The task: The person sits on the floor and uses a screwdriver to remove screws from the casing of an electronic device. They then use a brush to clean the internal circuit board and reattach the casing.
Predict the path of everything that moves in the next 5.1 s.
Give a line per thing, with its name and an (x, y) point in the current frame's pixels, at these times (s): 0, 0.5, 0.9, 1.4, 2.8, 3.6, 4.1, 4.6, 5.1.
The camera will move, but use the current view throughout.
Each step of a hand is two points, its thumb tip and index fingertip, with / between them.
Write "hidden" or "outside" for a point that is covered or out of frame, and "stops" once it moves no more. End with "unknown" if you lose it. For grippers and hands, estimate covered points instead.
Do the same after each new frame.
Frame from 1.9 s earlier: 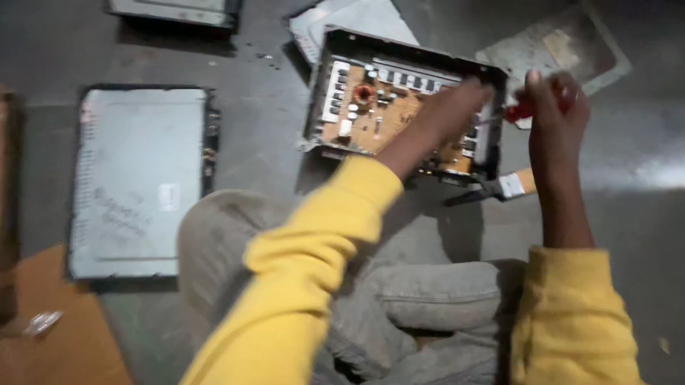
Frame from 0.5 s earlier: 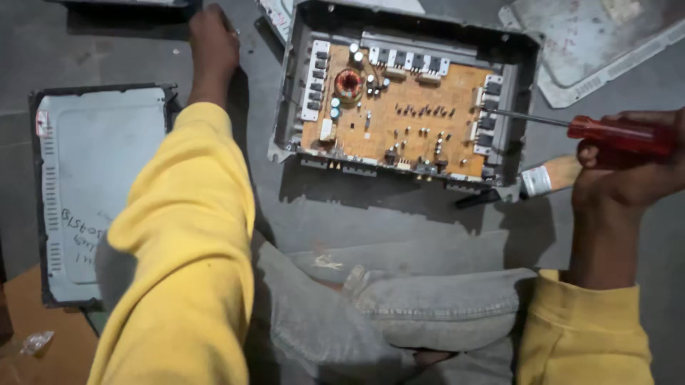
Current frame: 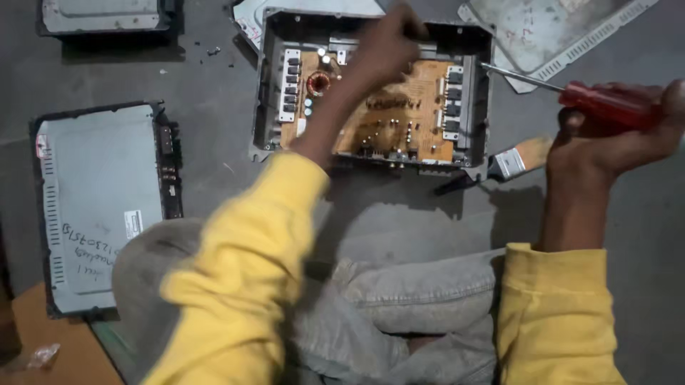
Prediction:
red-handled screwdriver: (576, 95) (563, 96) (565, 105) (526, 71) (516, 27) outside outside outside outside
left hand: (410, 58)/(412, 41) (447, 72)/(456, 80) (463, 75)/(475, 75) (466, 111)/(477, 70) (465, 115)/(471, 65) (492, 68)/(496, 36) (494, 64)/(492, 51) (487, 68)/(486, 57) (478, 69)/(477, 56)
right hand: (681, 103)/(634, 97) (671, 96)/(613, 110) (629, 112)/(593, 114) (574, 68)/(566, 71) outside/(532, 8) outside outside outside outside

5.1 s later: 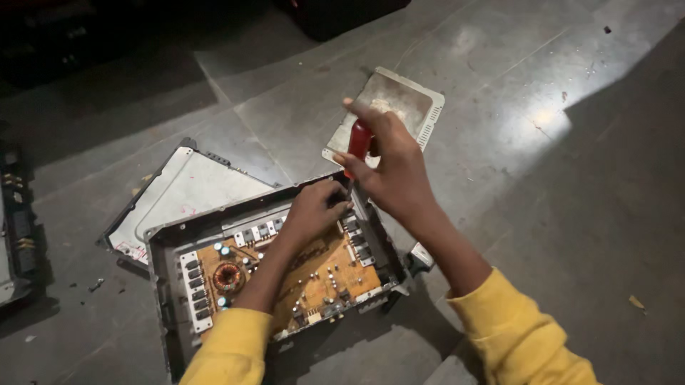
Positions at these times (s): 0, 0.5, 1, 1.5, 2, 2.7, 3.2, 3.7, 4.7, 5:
red-handled screwdriver: (356, 150) (357, 157) (356, 162) (356, 159) (356, 152) (351, 157) (382, 137) (344, 177) (196, 333) (181, 321)
left hand: (349, 208)/(343, 198) (349, 210)/(342, 201) (349, 209)/(343, 200) (350, 209)/(343, 199) (349, 210)/(343, 200) (353, 200)/(353, 198) (351, 203)/(352, 196) (349, 201)/(354, 195) (191, 326)/(179, 301) (65, 307)/(58, 300)
right hand: (341, 158)/(352, 100) (338, 162)/(355, 109) (341, 165)/(350, 112) (342, 162)/(349, 108) (343, 157)/(353, 98) (326, 163)/(341, 128) (348, 132)/(358, 147) (343, 136)/(354, 152) (121, 320)/(155, 306) (148, 269)/(174, 271)

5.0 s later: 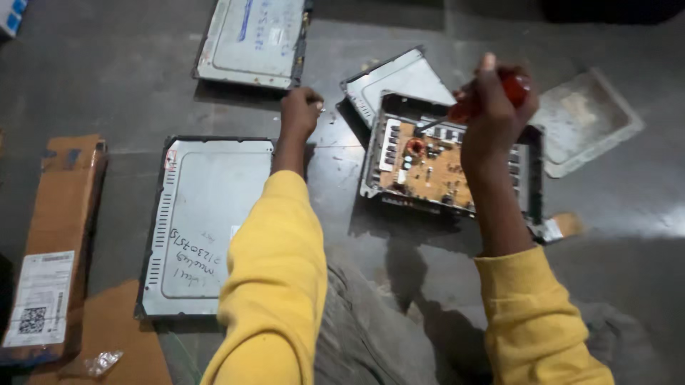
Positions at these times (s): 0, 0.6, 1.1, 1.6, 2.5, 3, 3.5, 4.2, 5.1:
red-handled screwdriver: (464, 110) (498, 124) (544, 183) (570, 171) (574, 164) (578, 165) (589, 164) (440, 98) (388, 106)
left hand: (320, 105)/(319, 99) (317, 116)/(319, 105) (330, 126)/(331, 120) (422, 95)/(426, 83) (478, 141)/(484, 146) (482, 139)/(489, 142) (489, 135)/(494, 139) (406, 137)/(395, 120) (391, 135)/(388, 124)
right hand: (486, 65)/(486, 78) (538, 93)/(536, 107) (583, 167)/(583, 173) (621, 156)/(592, 156) (636, 153)/(620, 154) (635, 159)/(625, 157) (646, 158)/(633, 155) (455, 73)/(472, 70) (387, 81)/(399, 76)

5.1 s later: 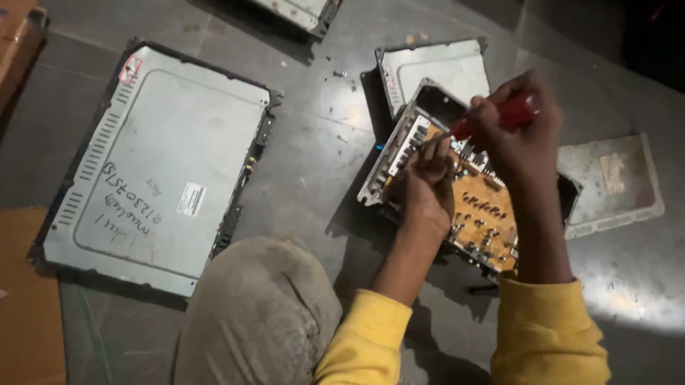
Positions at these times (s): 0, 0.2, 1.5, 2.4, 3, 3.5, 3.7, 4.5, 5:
red-handled screwdriver: (467, 128) (473, 129) (472, 129) (458, 117) (506, 100) (508, 96) (519, 106) (508, 121) (506, 124)
left hand: (432, 151)/(433, 137) (439, 156)/(433, 135) (425, 150)/(437, 136) (429, 157)/(439, 139) (467, 52)/(461, 33) (445, 129)/(449, 134) (455, 140)/(456, 128) (469, 143)/(473, 127) (465, 147)/(470, 129)
right hand: (482, 97)/(501, 97) (490, 99)/(512, 96) (491, 102)/(508, 106) (470, 92)/(484, 84) (480, 74)/(567, 58) (495, 88)/(548, 57) (493, 87)/(564, 63) (508, 103)/(550, 92) (513, 104)/(570, 93)

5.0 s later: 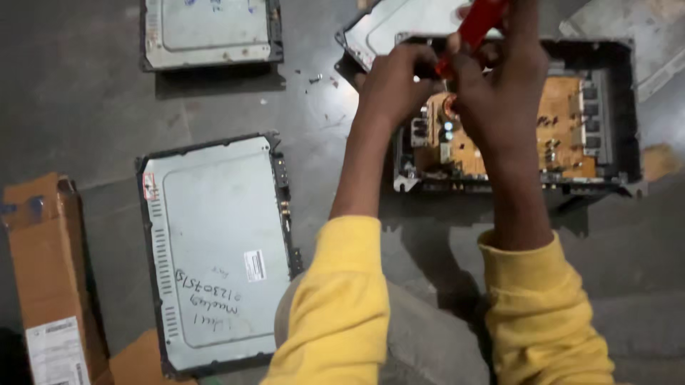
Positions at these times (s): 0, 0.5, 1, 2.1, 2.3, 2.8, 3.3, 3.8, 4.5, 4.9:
red-handled screwdriver: (452, 56) (443, 54) (458, 50) (443, 50) (463, 45) (444, 42) (448, 56) (448, 63) (444, 70) (429, 64)
left hand: (438, 87)/(433, 66) (434, 80)/(433, 59) (416, 74)/(412, 52) (414, 121)/(418, 98) (403, 121)/(409, 110) (430, 100)/(390, 94) (414, 107)/(376, 100) (413, 121)/(383, 93) (306, 94)/(298, 85) (304, 90)/(303, 83)
right hand: (447, 30)/outside (442, 35)/outside (452, 32)/outside (433, 34)/outside (424, 49)/outside outside outside/(490, 2) outside/(463, 38) outside/(488, 13) outside/(450, 28)

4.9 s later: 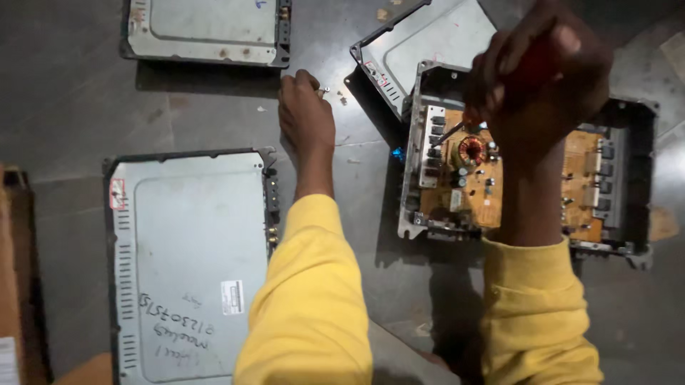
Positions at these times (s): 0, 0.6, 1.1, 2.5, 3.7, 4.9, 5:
red-handled screwdriver: (477, 112) (521, 139) (631, 179) (572, 115) (466, 55) (482, 44) (484, 43)
left hand: (312, 97)/(312, 89) (310, 107)/(309, 91) (402, 116)/(402, 101) (470, 110)/(468, 90) (374, 86)/(365, 64) (422, 128)/(416, 85) (421, 129)/(416, 86)
right hand: (582, 43)/(509, 76) (557, 128)/(578, 94) (674, 193)/outside (621, 146)/outside (478, 27)/outside (497, 7)/outside (490, 11)/outside

